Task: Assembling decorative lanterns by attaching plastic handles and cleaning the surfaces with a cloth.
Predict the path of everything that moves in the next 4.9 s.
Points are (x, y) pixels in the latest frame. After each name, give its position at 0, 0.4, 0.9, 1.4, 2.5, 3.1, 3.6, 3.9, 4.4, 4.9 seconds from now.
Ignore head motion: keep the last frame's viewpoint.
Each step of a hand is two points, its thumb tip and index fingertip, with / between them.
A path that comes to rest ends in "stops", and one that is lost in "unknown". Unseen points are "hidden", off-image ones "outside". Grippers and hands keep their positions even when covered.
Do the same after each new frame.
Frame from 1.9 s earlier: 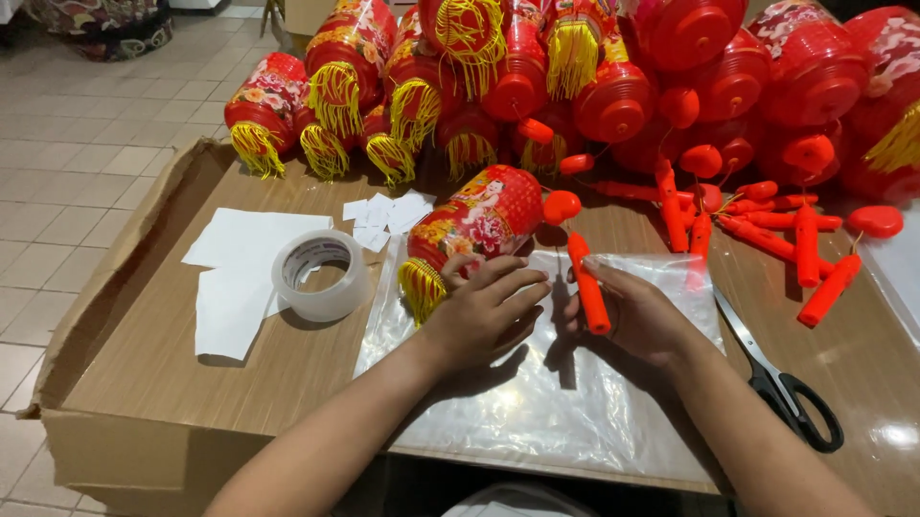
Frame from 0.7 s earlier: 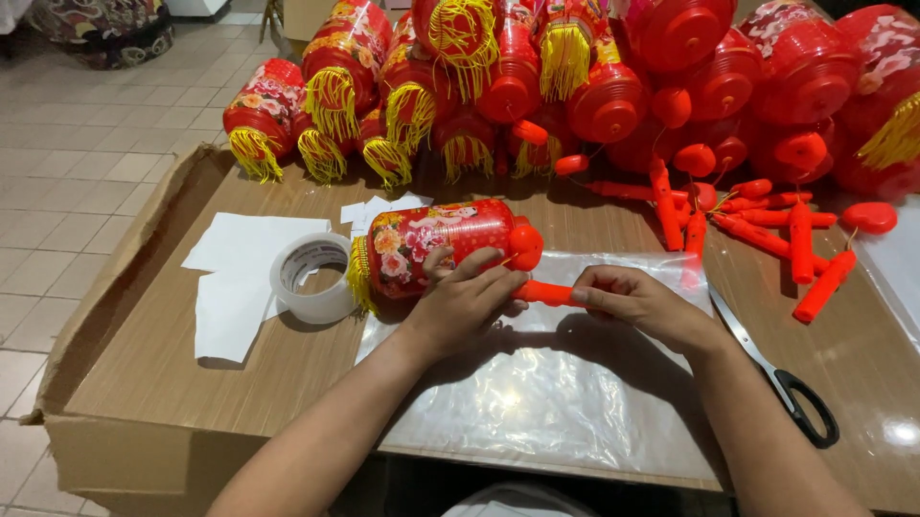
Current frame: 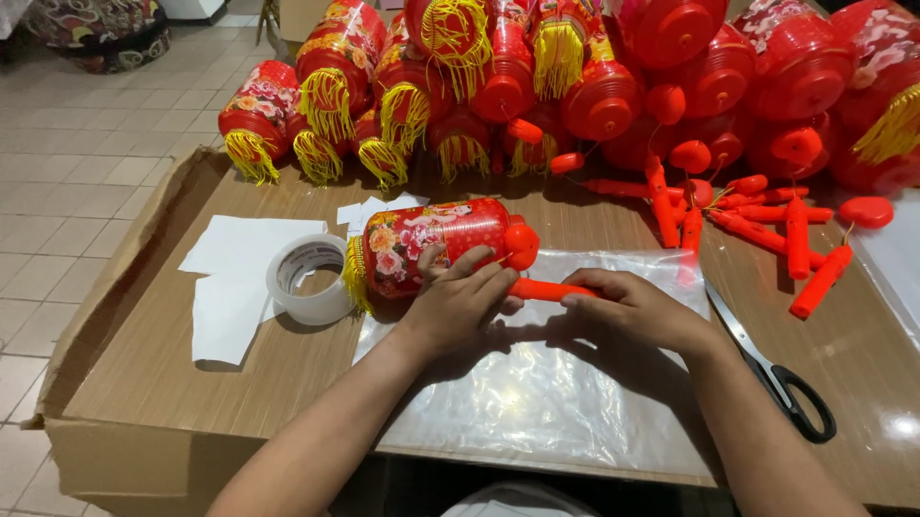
red plastic tube handle: (553, 292) (557, 288) (557, 290) (554, 287) (557, 295) (580, 275) (566, 274) (559, 283) (540, 288) (562, 273)
blue and silver battery: hidden hidden hidden hidden hidden (540, 266) (529, 254) (519, 273) (527, 263) (536, 253)
left hand: (516, 310)/(513, 276) (511, 299)/(511, 275) (516, 297)/(512, 277) (511, 293)/(512, 272) (522, 306)/(521, 276) (508, 313)/(515, 286) (515, 294)/(517, 268) (513, 292)/(516, 265) (515, 290)/(516, 256) (512, 290)/(504, 239)
right hand: (568, 303)/(554, 303) (562, 315)/(560, 293) (562, 308)/(561, 287) (557, 303)/(548, 279) (549, 320)/(542, 285) (576, 293)/(571, 266) (562, 295)/(552, 249) (560, 294)/(551, 270) (547, 296)/(524, 275) (561, 285)/(550, 262)

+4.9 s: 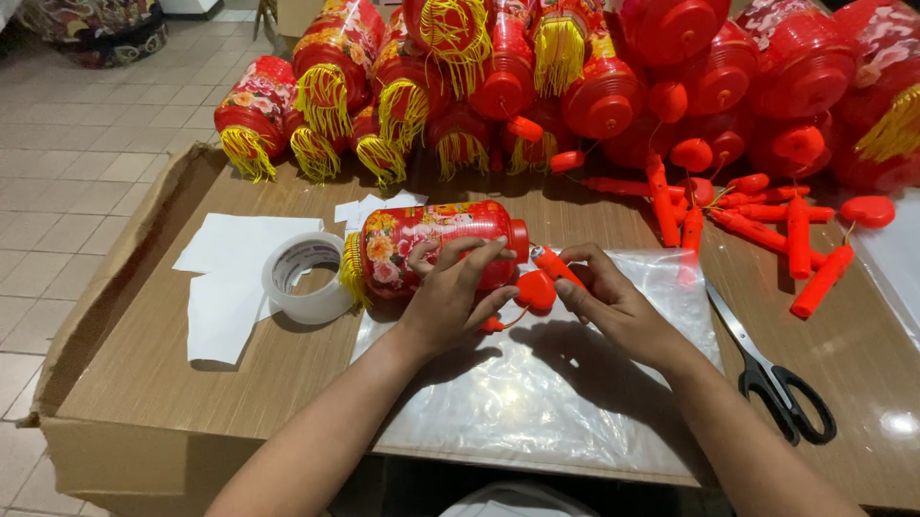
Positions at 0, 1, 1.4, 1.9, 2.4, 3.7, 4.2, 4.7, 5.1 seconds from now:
red plastic tube handle: (562, 273) (561, 274) (563, 282) (560, 301) (562, 307) (633, 248) (672, 232) (645, 241) (591, 299)
blue and silver battery: (536, 253) (538, 259) (534, 267) (524, 288) hidden (602, 248) (654, 237) stops
left hand: (512, 290)/(503, 238) (503, 285)/(503, 239) (508, 292)/(511, 253) (527, 337)/(537, 305) (523, 312)/(533, 290) (528, 308)/(526, 290) (519, 302)/(526, 288) (520, 301)/(522, 286) (507, 270)/(540, 271)
right hand: (561, 285)/(550, 262) (563, 280)/(549, 270) (566, 285)/(539, 275) (553, 310)/(530, 283) (549, 311)/(528, 299) (597, 273)/(605, 249) (643, 252)/(666, 230) (625, 285)/(638, 248) (596, 312)/(569, 273)

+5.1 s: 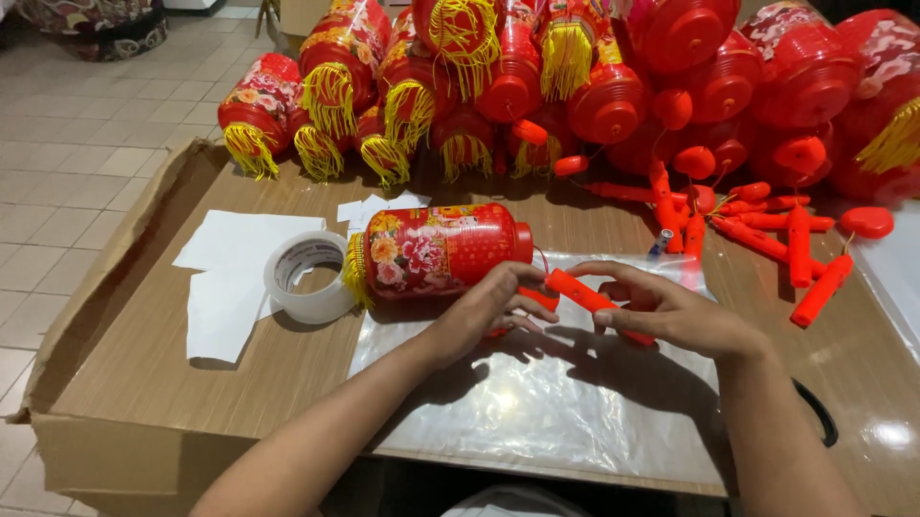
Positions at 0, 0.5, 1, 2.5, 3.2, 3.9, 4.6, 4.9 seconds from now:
red plastic tube handle: (595, 304) (595, 289) (643, 247) (578, 307) (578, 307) (578, 307) (618, 252) (624, 266)
blue and silver battery: hidden hidden (546, 307) (645, 210) (651, 229) stops
left hand: (512, 274)/(544, 275) (495, 255)/(551, 303) (523, 292)/(532, 306) (537, 305)/(538, 322) (532, 301)/(535, 316) (506, 313)/(511, 302) (519, 305)/(515, 276) (525, 311)/(529, 286)
right hand: (601, 318)/(574, 277) (602, 304)/(598, 275) (647, 251)/(655, 219) (636, 220)/(645, 198) (639, 233)/(654, 222) (595, 299)/(603, 272) (627, 271)/(639, 258) (627, 295)/(644, 282)

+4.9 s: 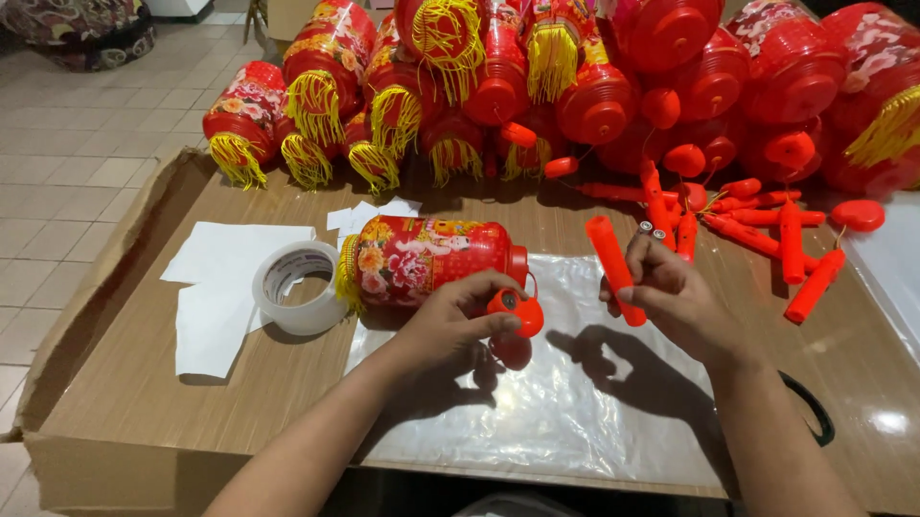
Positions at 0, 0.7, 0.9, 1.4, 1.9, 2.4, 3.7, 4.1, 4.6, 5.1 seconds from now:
red plastic tube handle: (615, 270) (584, 330) (582, 332) (576, 328) stops
left hand: (517, 318)/(521, 291) (534, 349)/(529, 331) (535, 350)/(526, 337) (536, 347)/(535, 321) (534, 339)/(530, 318) (533, 339)/(538, 309) (530, 332)/(532, 298) stops
right hand: (620, 298)/(637, 283) (591, 344)/(585, 335) (589, 348)/(582, 332) (592, 334)/(576, 330) (583, 341)/(573, 327) (581, 329)/(572, 327) (593, 324)/(583, 310) (602, 302)/(581, 322) (597, 307)/(595, 329) (600, 319)/(598, 329)

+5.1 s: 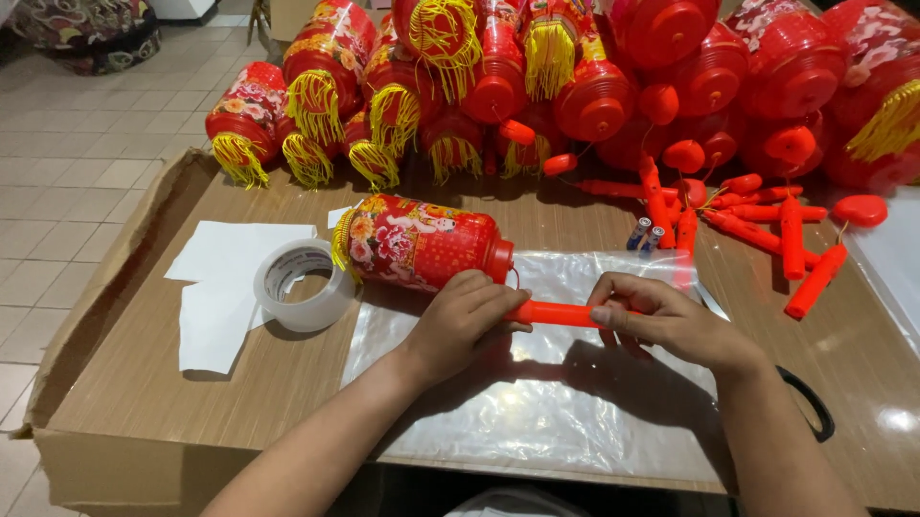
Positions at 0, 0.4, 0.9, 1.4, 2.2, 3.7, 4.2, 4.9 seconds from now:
red floral lantern with yellow tassel: (424, 244) (424, 244) (424, 244) (451, 239) (534, 306) (530, 318) (537, 322) (540, 328)
red plastic tube handle: (569, 314) (573, 318) (625, 338) (632, 381) (588, 296) stops
white wiping cloth: (216, 326) (216, 326) (216, 326) (216, 326) (216, 326) (518, 282) (550, 282) (526, 268)
left hand: (525, 326)/(530, 295) (530, 329)/(530, 300) (423, 235)/(416, 203) (465, 284)/(446, 202) (339, 174)/(330, 174) (471, 303)/(479, 267) (542, 284)/(534, 274) (516, 279)/(526, 269)
right hand: (595, 313)/(594, 322) (593, 334)/(575, 323) (643, 343)/(637, 326) (627, 384)/(628, 355) (609, 289)/(605, 277) (554, 331)/(570, 259) (546, 351)/(554, 270) (563, 345)/(556, 261)

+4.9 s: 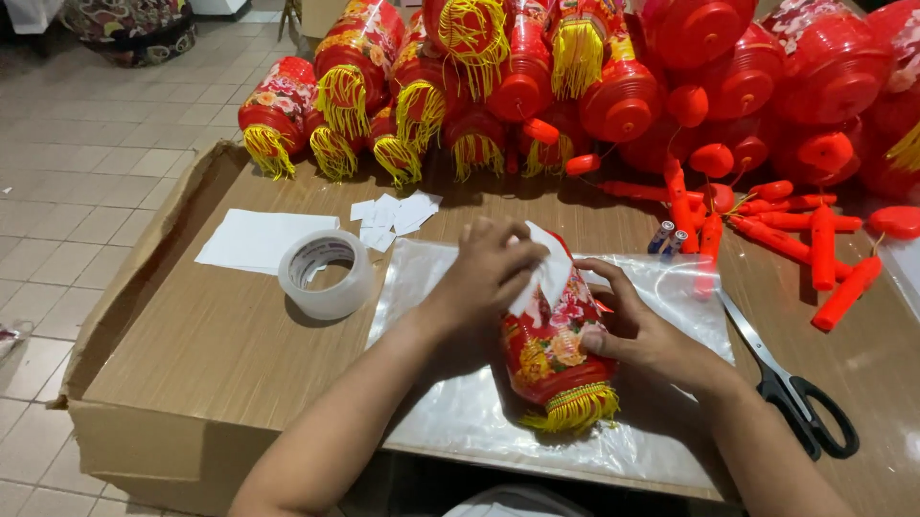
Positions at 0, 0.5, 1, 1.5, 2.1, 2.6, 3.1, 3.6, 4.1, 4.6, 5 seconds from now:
red floral lantern with yellow tassel: (555, 329) (555, 323) (558, 323) (540, 291) (533, 292) (541, 304) (533, 306) (522, 283) (520, 287) (532, 307) (526, 291)
white wiping cloth: (543, 269) (515, 253) (540, 263) (600, 328) (580, 306) (536, 264) (518, 239) (584, 317) (583, 316) (509, 241) (579, 306)
left hand: (533, 279)/(543, 269) (507, 259)/(514, 245) (524, 272)/(531, 257) (574, 333)/(588, 312) (556, 314)/(568, 295) (517, 272)/(531, 253) (499, 240)/(514, 228) (555, 314)/(572, 291) (551, 312)/(567, 288) (488, 233)/(499, 225) (550, 305)/(567, 281)
right hand: (578, 347)/(574, 263) (584, 387)/(577, 263) (576, 391)/(590, 273) (570, 368)/(591, 270) (563, 384)/(579, 278) (541, 381)/(577, 275) (538, 391)/(573, 278) (552, 373)/(586, 275) (558, 384)/(583, 281) (552, 372)/(578, 276) (557, 362)/(586, 271)

